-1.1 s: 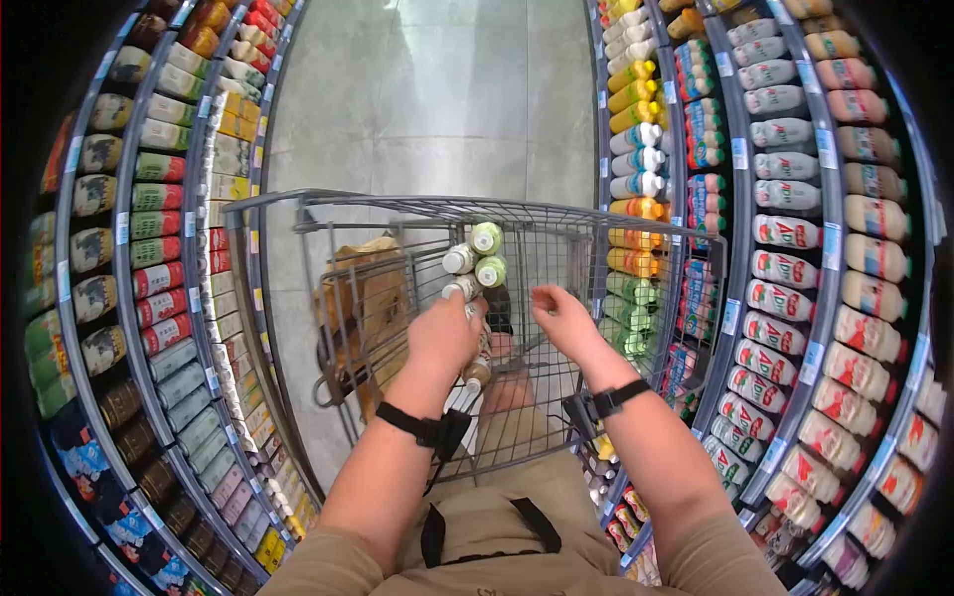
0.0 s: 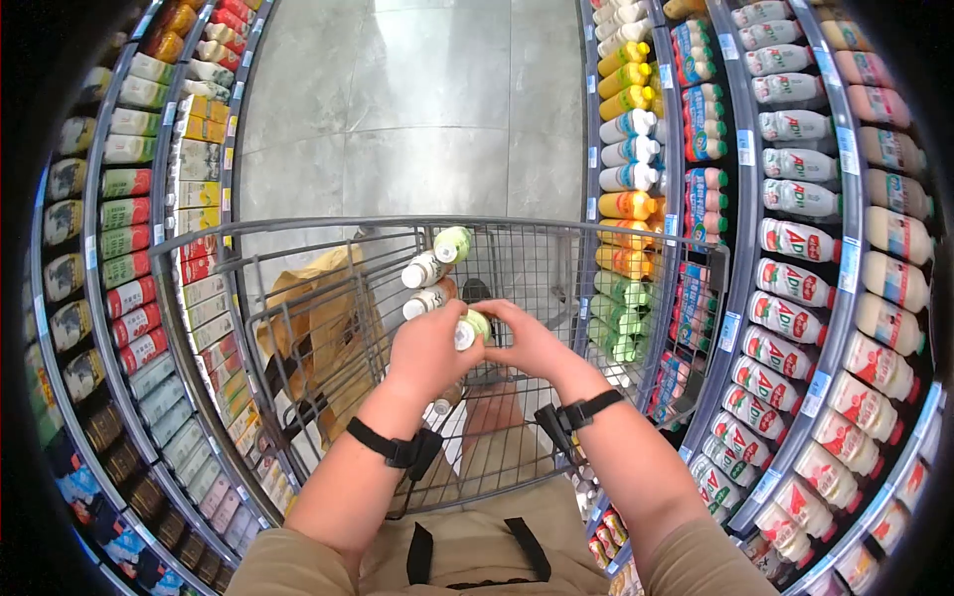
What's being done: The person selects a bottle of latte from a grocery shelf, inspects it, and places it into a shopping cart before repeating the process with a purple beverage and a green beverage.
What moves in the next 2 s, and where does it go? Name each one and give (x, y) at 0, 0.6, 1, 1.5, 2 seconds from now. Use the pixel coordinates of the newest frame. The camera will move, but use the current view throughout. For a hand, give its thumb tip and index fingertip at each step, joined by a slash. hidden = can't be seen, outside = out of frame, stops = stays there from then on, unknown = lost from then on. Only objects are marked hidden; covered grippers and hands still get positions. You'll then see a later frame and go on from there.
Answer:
light green bottle with white cap: (473, 328) outside outside outside outside
left hand: (477, 338)/(462, 311) outside/(401, 595) outside outside outside
right hand: (482, 353)/(474, 305) outside/(434, 572) outside outside outside

